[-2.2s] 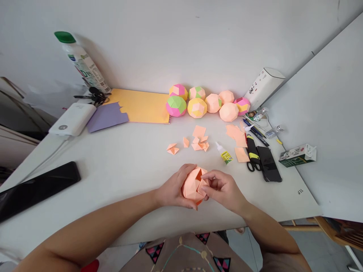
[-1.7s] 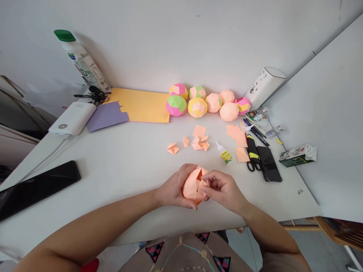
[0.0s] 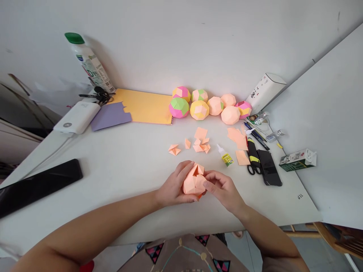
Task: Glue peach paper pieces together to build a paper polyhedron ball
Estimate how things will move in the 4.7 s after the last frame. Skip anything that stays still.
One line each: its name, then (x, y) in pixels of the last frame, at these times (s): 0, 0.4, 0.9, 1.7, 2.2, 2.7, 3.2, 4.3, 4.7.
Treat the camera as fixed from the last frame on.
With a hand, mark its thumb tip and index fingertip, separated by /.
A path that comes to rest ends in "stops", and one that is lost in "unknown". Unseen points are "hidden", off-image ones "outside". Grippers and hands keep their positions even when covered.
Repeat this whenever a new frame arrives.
left hand: (197, 203)/(197, 163) (198, 204)/(198, 166) (199, 207)/(201, 168) (200, 208)/(201, 173) (200, 207)/(202, 174) (200, 209)/(201, 173) (201, 211)/(203, 175) (197, 191)/(197, 163) (198, 195)/(198, 164)
right hand: (204, 182)/(204, 183) (203, 184)/(206, 190) (201, 185)/(207, 191) (200, 187)/(207, 194) (200, 189)/(208, 195) (199, 188)/(202, 192) (198, 187)/(202, 193) (202, 186)/(201, 181) (205, 180)/(206, 186)

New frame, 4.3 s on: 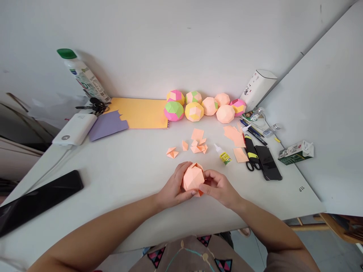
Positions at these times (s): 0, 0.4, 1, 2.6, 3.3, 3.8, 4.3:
right hand: (199, 186)/(199, 181) (202, 179)/(204, 185) (200, 183)/(202, 189) (203, 193)/(206, 195) (221, 163)/(217, 172) (214, 162)/(209, 163) (219, 158)/(222, 150)

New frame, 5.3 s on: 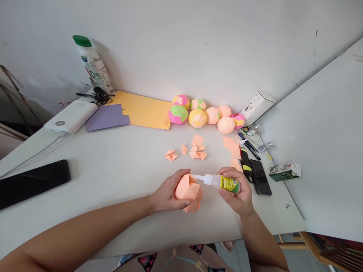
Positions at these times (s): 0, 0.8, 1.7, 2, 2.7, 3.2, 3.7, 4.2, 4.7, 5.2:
small glue bottle with yellow label: (223, 182) (219, 183) (218, 183) (217, 182) (218, 177) (236, 159) (226, 163) (207, 159) (203, 156) (200, 156)
left hand: (190, 202)/(192, 171) (189, 199)/(191, 171) (187, 197)/(192, 171) (185, 197)/(192, 171) (186, 196)/(192, 172) (187, 197)/(191, 172) (193, 203)/(195, 173) (192, 210)/(197, 173) (177, 169)/(188, 164) (180, 161)/(183, 160)
right hand: (221, 188)/(225, 177) (216, 188)/(218, 177) (217, 189)/(217, 178) (215, 188)/(215, 180) (218, 182)/(224, 184) (231, 166)/(241, 159) (225, 165)/(222, 165) (205, 159)/(203, 157) (200, 157)/(200, 155) (198, 156)/(197, 155)

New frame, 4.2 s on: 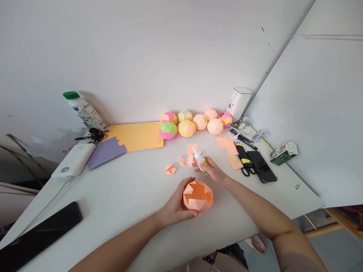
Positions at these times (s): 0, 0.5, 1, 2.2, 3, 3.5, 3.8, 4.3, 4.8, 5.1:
small glue bottle with yellow label: (201, 162) (197, 161) (193, 161) (201, 167) (201, 167) (201, 162) (205, 146) (210, 148) stops
folded peach paper piece: hidden hidden (184, 164) (181, 175) stops
left hand: (196, 215)/(195, 178) (174, 180)/(185, 173) (176, 171)/(180, 170) (181, 175)/(182, 179) (181, 176)/(182, 179) (181, 175)/(180, 180) (181, 176)/(180, 180) (182, 177)/(181, 180) (182, 177)/(183, 181) (183, 178)/(184, 182)
right hand: (199, 163)/(199, 162) (195, 162)/(195, 161) (191, 162)/(191, 161) (205, 171)/(194, 165) (207, 172)/(194, 164) (202, 168)/(195, 160) (204, 152)/(205, 145) (207, 153)/(208, 145) (205, 161)/(202, 162) (188, 174)/(185, 173)

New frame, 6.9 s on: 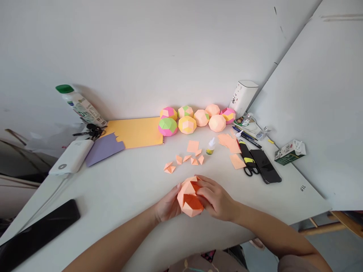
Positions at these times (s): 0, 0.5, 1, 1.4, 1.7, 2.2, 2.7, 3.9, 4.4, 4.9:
unfinished peach paper polyhedron ball: (191, 196) (188, 190) (187, 190) (185, 188) (184, 189) (186, 189) (186, 189) (190, 192) stops
folded peach paper piece: (200, 191) (199, 190) (197, 192) (196, 186) (193, 186) (191, 192) (191, 192) (193, 196) (193, 192) (193, 192)
left hand: (181, 181)/(200, 190) (178, 177)/(197, 181) (179, 177)/(199, 182) (177, 176)/(198, 181) (177, 177)/(198, 181) (178, 178)/(194, 175) (177, 179)/(192, 173) (181, 181)/(190, 177) (185, 191)/(193, 175) (184, 193)/(190, 175)
right hand: (200, 197)/(196, 199) (202, 196)/(200, 197) (199, 195)/(201, 195) (197, 189)/(198, 181) (194, 188)/(197, 181) (190, 194)/(198, 189) (189, 194)/(198, 189) (191, 195)/(198, 196) (197, 190)/(203, 198) (196, 192)/(198, 201)

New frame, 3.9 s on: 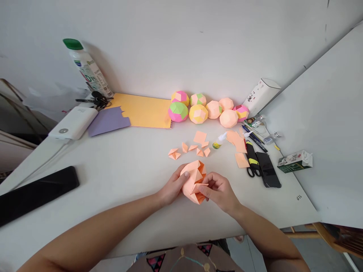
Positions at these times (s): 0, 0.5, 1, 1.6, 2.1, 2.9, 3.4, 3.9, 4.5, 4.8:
unfinished peach paper polyhedron ball: (194, 182) (196, 183) (195, 184) (195, 186) (196, 188) stops
folded peach paper piece: (200, 187) (201, 183) (200, 183) (202, 183) (206, 181) (205, 181) (205, 186) stops
left hand: (189, 170)/(196, 167) (194, 180)/(201, 166) (192, 182)/(197, 165) (194, 205)/(199, 167) (195, 203)/(203, 170) (191, 204)/(201, 168) (192, 208)/(203, 169) (192, 202)/(200, 166) (191, 199)/(200, 169) (192, 198)/(201, 170)
right hand: (199, 186)/(204, 188) (206, 182)/(209, 190) (204, 183)/(204, 192) (206, 182)/(207, 189) (210, 179)/(212, 187) (212, 179)/(210, 186) (211, 183)/(211, 190) (211, 186)/(212, 193) stops

